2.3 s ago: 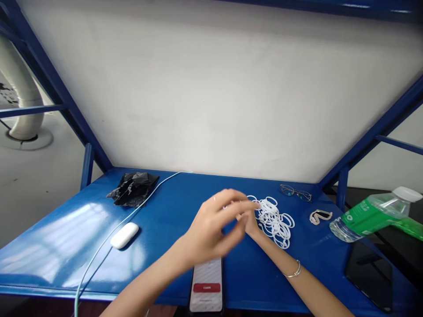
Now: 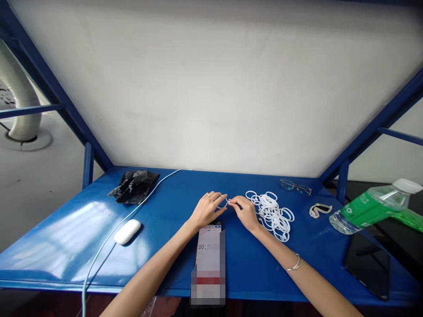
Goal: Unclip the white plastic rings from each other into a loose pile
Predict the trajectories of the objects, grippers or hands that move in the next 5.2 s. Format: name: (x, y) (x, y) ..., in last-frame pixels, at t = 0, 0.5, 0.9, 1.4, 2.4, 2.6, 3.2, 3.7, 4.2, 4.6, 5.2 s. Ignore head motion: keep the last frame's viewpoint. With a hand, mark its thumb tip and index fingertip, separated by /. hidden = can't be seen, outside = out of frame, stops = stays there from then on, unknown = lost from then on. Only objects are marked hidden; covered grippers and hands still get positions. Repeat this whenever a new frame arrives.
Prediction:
white plastic ring: (223, 203) (223, 203) (223, 204) (223, 203) (230, 198) (232, 199) (231, 199) (231, 200) (233, 203) (232, 203) (227, 200)
right hand: (231, 201)/(229, 206) (231, 201)/(229, 207) (231, 201)/(229, 207) (230, 201)/(229, 206) (227, 202)/(229, 208) (229, 203)/(229, 207) (228, 203)/(228, 192) (227, 203)/(228, 192) (227, 204)/(230, 196) (227, 205)/(229, 197) (223, 203)/(224, 194)

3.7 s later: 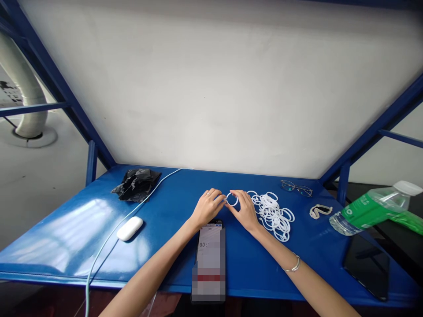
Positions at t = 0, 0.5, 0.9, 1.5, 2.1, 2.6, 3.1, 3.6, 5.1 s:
white plastic ring: (232, 199) (233, 202) (233, 203) (228, 199) (229, 197) (229, 200) (219, 200) (217, 204) (221, 198)
right hand: (228, 202)/(229, 191) (228, 203)/(231, 196) (227, 204)/(230, 197) (224, 202)/(224, 194) (226, 200)/(227, 191) (223, 205)/(226, 195) (226, 200)/(224, 199) (225, 203)/(223, 198) (229, 197)/(226, 198)

